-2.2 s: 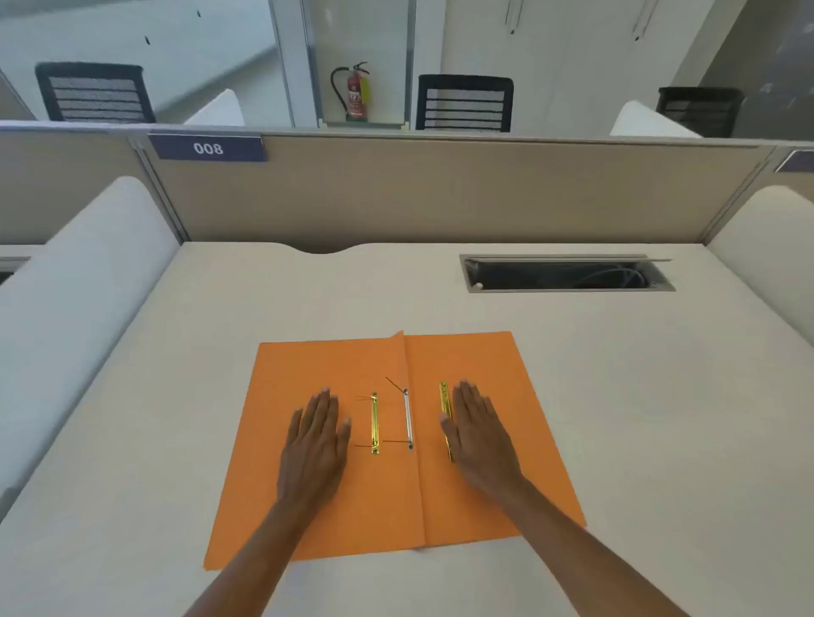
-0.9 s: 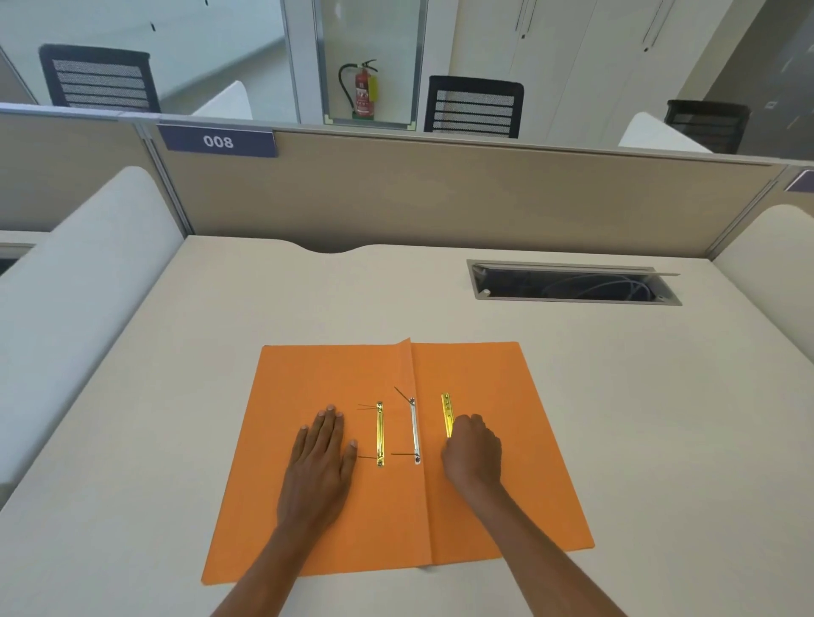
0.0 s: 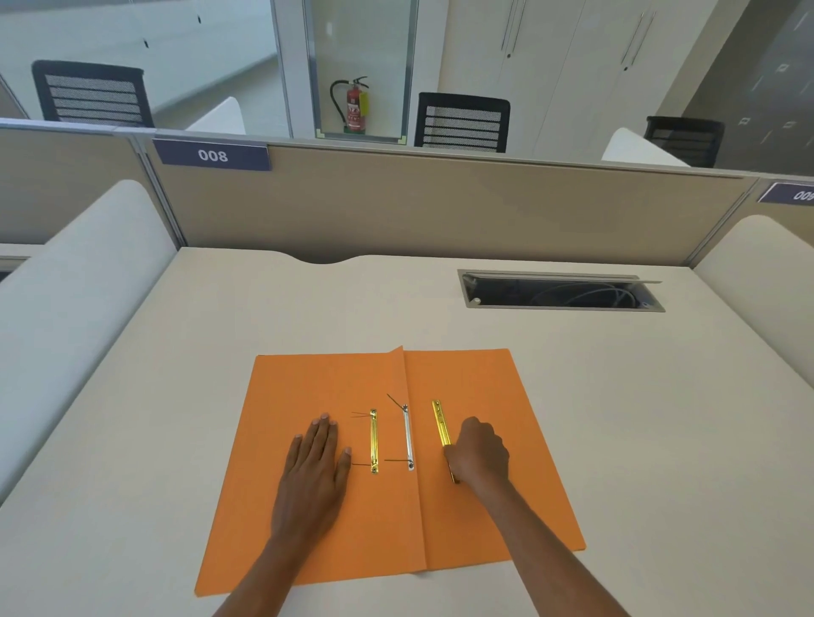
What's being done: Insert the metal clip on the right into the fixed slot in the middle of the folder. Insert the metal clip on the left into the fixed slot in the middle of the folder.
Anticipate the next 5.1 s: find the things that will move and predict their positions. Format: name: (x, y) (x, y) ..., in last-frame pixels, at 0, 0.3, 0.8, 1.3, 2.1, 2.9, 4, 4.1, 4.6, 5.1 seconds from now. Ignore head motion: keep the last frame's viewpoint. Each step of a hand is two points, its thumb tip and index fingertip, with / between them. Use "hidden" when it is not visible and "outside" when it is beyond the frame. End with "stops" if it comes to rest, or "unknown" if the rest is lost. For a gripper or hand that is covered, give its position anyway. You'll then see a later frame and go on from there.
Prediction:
gold metal clip bar: (445, 440) (444, 441) (444, 438) (430, 430) (430, 429) (418, 418) (410, 430) stops
left hand: (346, 450)/(330, 420) (346, 449)/(330, 421) (345, 449)/(332, 422) (394, 405)/(395, 395) (406, 404)/(412, 402) (397, 409)/(410, 401) (374, 458)/(385, 448) (381, 473)/(392, 461) (404, 453)/(414, 459) (407, 452)/(415, 460)
right hand: (452, 448)/(463, 439) (455, 462)/(458, 450) (452, 465)/(454, 452) (435, 447)/(435, 452) (431, 448)/(433, 451) (422, 434)/(420, 439) (413, 439)/(414, 448) (413, 440)/(414, 447) (413, 442)/(413, 446) (412, 440)/(411, 442)

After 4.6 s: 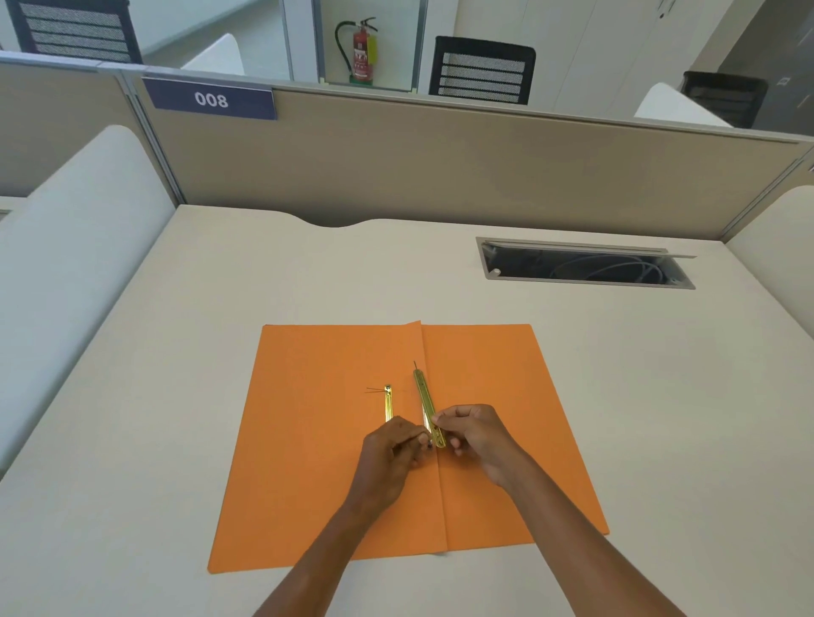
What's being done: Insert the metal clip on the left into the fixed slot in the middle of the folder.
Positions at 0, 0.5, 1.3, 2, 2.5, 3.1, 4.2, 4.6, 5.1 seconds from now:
left hand: (423, 433)/(434, 440) (425, 431)/(434, 440) (427, 423)/(434, 439) (412, 446)/(416, 424) (427, 458)/(426, 424) (434, 456)/(428, 415) (433, 457)/(428, 413) (428, 454)/(427, 414) (423, 453)/(428, 414)
right hand: (432, 421)/(431, 425) (430, 419)/(429, 421) (430, 415)/(430, 418) (424, 432)/(431, 436) (428, 430)/(440, 426) (429, 429)/(435, 429) (456, 446)/(442, 452) (447, 452)/(435, 456) (436, 452)/(434, 453)

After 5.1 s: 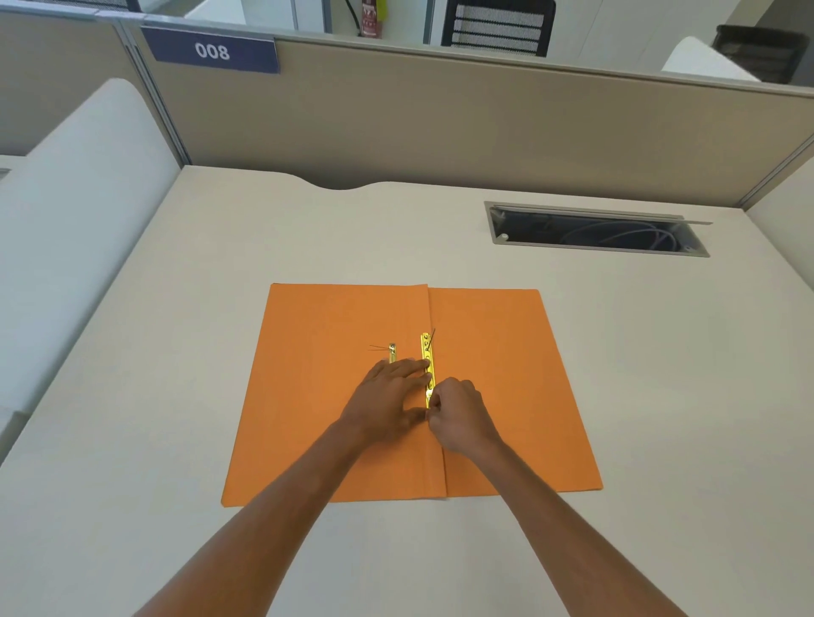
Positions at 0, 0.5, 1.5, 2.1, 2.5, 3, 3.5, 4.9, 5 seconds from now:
left hand: (425, 410)/(430, 373) (425, 411)/(428, 370) (433, 398)/(431, 379) stops
right hand: (437, 408)/(435, 409) (437, 420)/(430, 420) (443, 354)/(447, 347) (435, 340)/(434, 343) (432, 335)/(432, 337) (435, 336)/(433, 338) (437, 337)/(431, 338) (475, 334)/(470, 337) (477, 348)/(476, 335)

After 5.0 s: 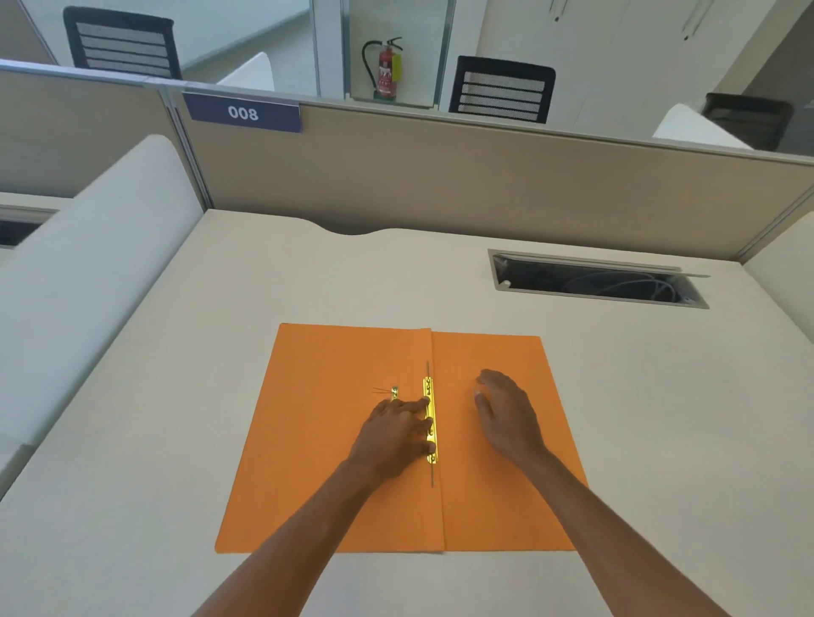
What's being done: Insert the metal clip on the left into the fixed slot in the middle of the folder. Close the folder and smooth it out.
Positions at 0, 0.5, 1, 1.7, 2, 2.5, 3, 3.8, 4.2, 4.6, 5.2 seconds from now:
orange file folder: (411, 438) (411, 438) (411, 438) (416, 436) (429, 435) (483, 426) (505, 431) (489, 434) (486, 389) (483, 328) (447, 381)
left hand: (435, 443)/(432, 431) (437, 441)/(435, 421) (273, 503)/(216, 520) (261, 514)/(208, 486) (287, 474)/(279, 432) (517, 459)/(491, 389) (492, 450)/(464, 422) (424, 434)/(434, 419) (421, 400)/(423, 380) (410, 342)/(412, 325) (375, 386)/(375, 369)
right hand: (479, 394)/(478, 381) (471, 426)/(486, 391) (471, 427)/(487, 390) (470, 427)/(487, 391) (471, 428)/(489, 391) (472, 426)/(489, 390) (608, 363)/(563, 380) (553, 421)/(563, 416) (574, 383)/(564, 387) (582, 313)/(575, 314) (533, 355)/(526, 359)

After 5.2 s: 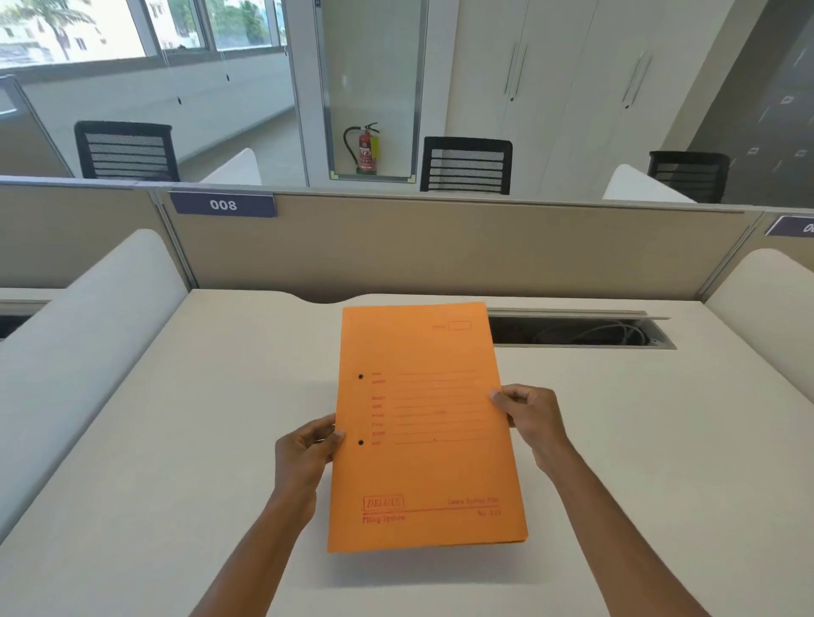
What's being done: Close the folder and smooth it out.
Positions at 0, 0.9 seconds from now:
orange file folder: (422, 424) (366, 372)
left hand: (342, 435)/(343, 418) (300, 374)/(301, 388)
right hand: (493, 392)/(487, 396) (430, 357)/(428, 354)

